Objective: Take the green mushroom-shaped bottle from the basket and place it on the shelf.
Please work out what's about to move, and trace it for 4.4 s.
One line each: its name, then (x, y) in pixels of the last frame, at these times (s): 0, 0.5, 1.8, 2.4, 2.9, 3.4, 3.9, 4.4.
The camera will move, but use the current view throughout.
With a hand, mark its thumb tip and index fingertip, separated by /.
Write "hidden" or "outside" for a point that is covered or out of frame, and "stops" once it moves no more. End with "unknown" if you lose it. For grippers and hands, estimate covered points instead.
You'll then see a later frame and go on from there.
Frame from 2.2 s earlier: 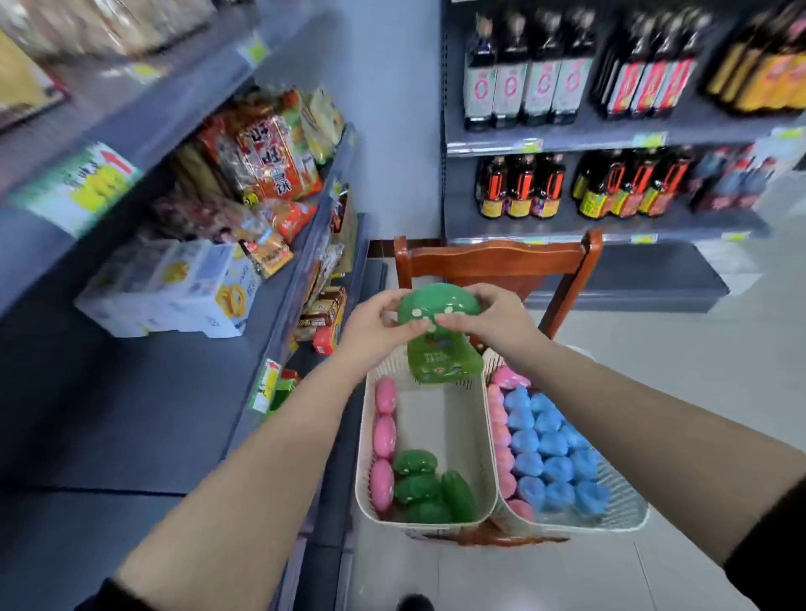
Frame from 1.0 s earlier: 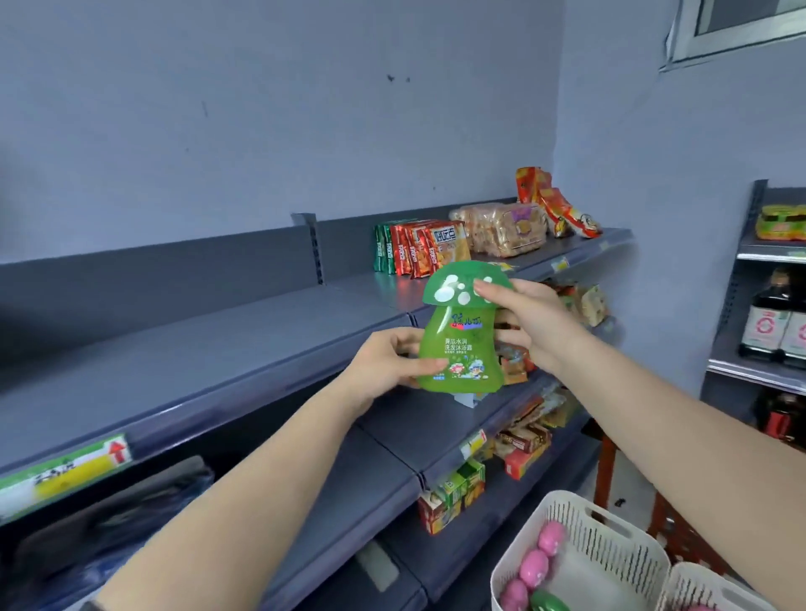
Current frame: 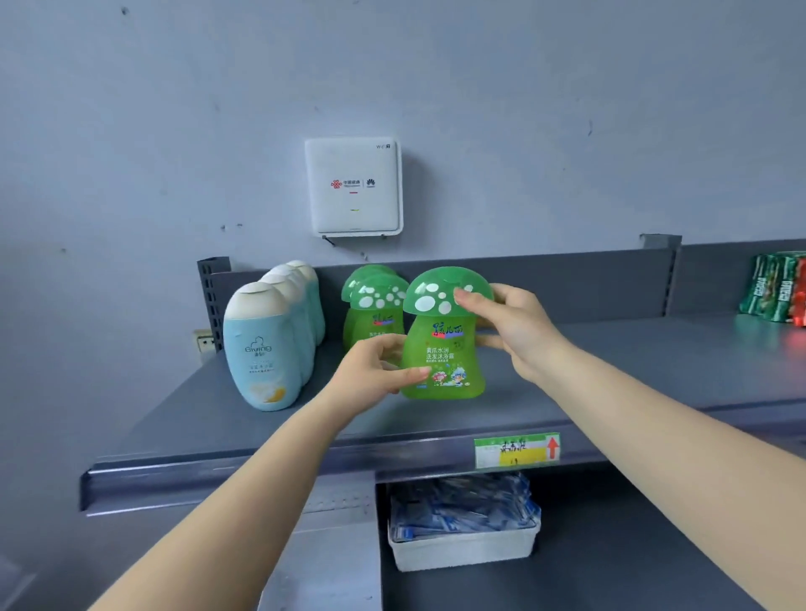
green mushroom-shaped bottle: (445, 333) (388, 336) (366, 340) stops
left hand: (430, 372)/(426, 349) (375, 370)/(367, 352) (615, 387)/(609, 370) outside outside outside outside outside
right hand: (454, 294)/(453, 299) (384, 305)/(399, 302) (628, 387)/(632, 372) outside outside outside outside outside

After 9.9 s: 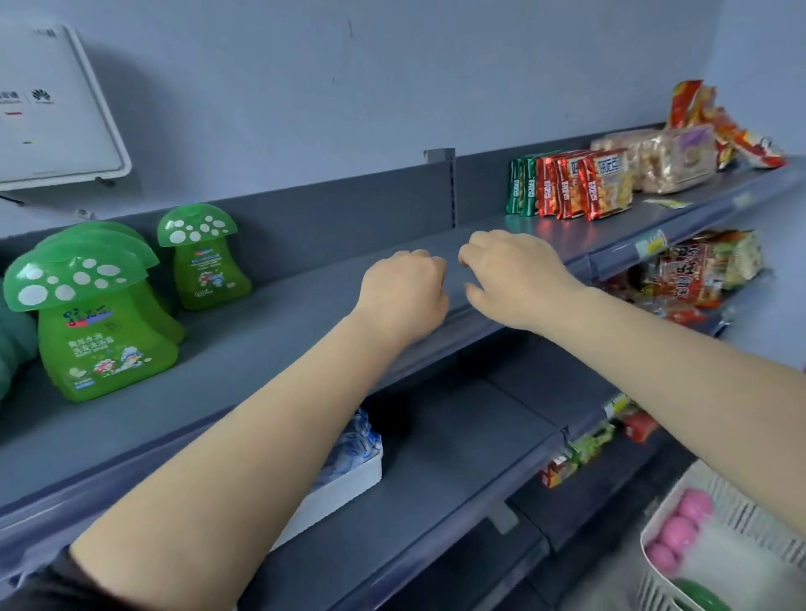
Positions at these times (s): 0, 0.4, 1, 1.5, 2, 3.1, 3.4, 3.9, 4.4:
green mushroom-shaped bottle: hidden outside outside outside outside outside outside (788, 292) (632, 245)
left hand: (433, 272)/(431, 273) (654, 346)/(648, 337) (800, 508)/(790, 497) (746, 598)/(761, 595) outside (797, 492)/(801, 466) (805, 437)/(802, 413) (733, 329)/(721, 313) (580, 281)/(578, 269)
right hand: (458, 270)/(457, 255) (678, 351)/(677, 338) outside outside/(800, 605) outside outside outside (768, 254)/(768, 251) (601, 189)/(594, 197)

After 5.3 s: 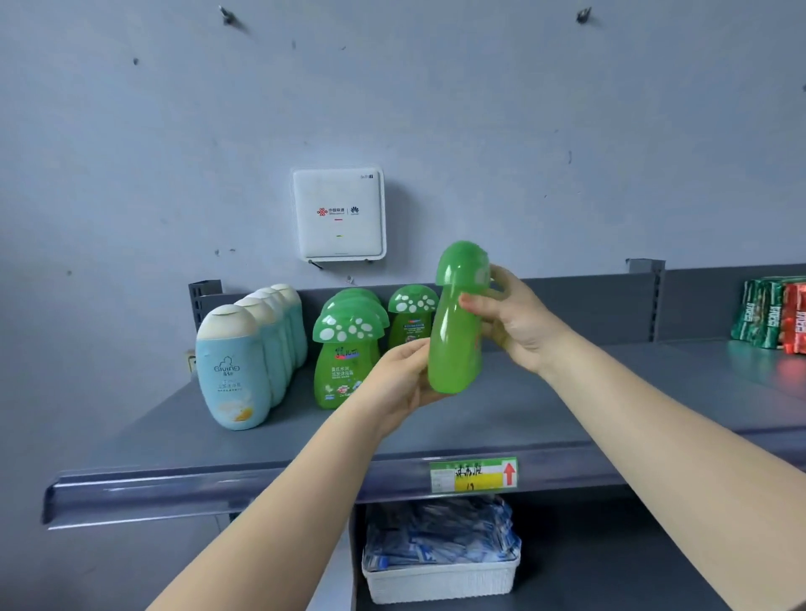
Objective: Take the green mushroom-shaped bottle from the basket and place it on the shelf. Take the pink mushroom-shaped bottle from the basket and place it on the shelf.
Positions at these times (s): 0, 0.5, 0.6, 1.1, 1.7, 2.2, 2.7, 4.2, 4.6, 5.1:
green mushroom-shaped bottle: (457, 317) (446, 316) (445, 317) (427, 329) (419, 333) (417, 331) stops
left hand: (448, 340)/(463, 349) (448, 340)/(423, 328) (447, 339)/(426, 328) (421, 347)/(396, 331) (411, 356)/(408, 348) (413, 355)/(406, 342) (527, 360)/(537, 343) outside outside outside
right hand: (448, 312)/(455, 273) (423, 310)/(466, 276) (433, 313)/(465, 288) (416, 327)/(433, 323) (419, 356)/(423, 334) (426, 357)/(442, 324) (555, 370)/(552, 347) outside outside outside

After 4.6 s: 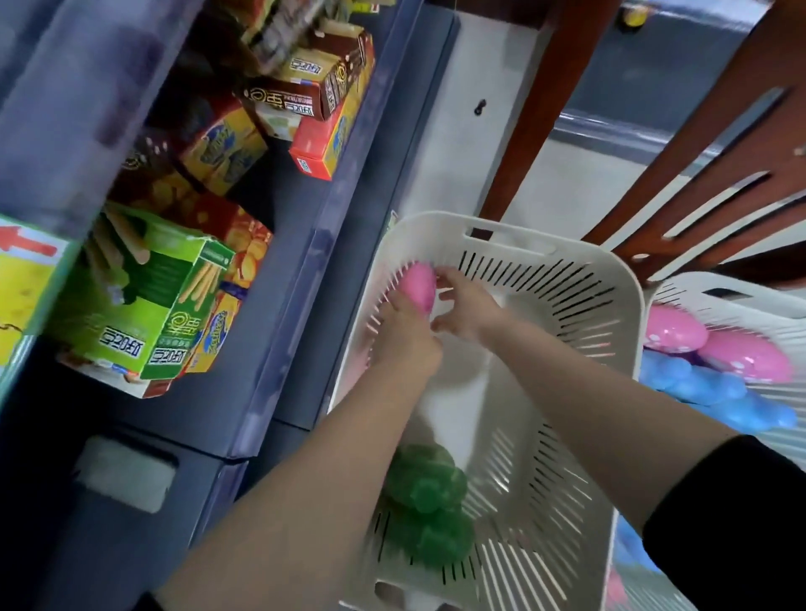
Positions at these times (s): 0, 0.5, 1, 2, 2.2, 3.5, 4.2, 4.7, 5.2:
pink mushroom-shaped bottle: (417, 289) (439, 292) (458, 248) hidden hidden hidden hidden hidden hidden
left hand: (427, 333)/(393, 291) (444, 322)/(433, 288) (506, 289)/(429, 183) unknown
right hand: (426, 330)/(434, 272) (446, 328)/(451, 272) (493, 321)/(501, 172) unknown

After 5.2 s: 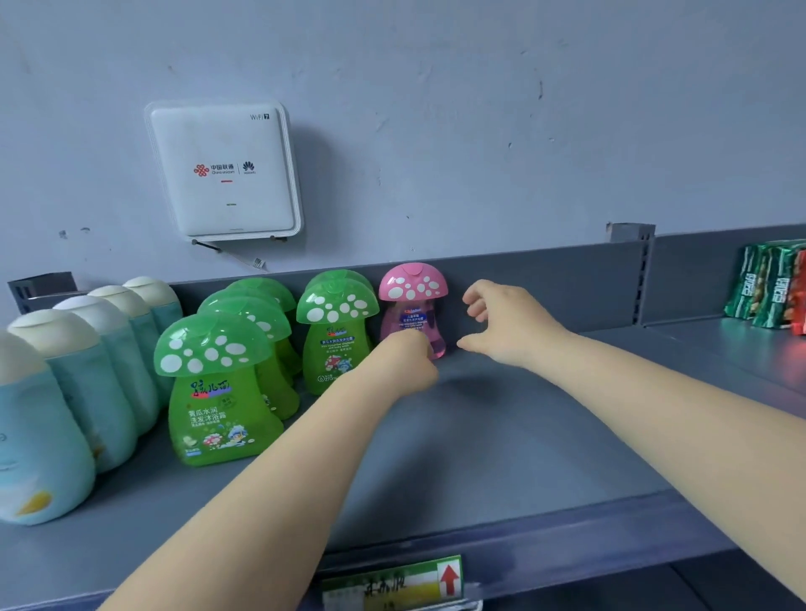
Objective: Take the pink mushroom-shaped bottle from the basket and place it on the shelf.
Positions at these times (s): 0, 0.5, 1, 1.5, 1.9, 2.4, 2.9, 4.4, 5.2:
pink mushroom-shaped bottle: hidden hidden outside outside outside outside outside outside (573, 339)
left hand: (419, 366)/(423, 371) (502, 386)/(503, 378) outside outside outside outside outside outside (565, 391)/(548, 342)
right hand: (458, 338)/(462, 296) (558, 394)/(559, 385) outside outside outside outside outside outside (590, 314)/(579, 284)

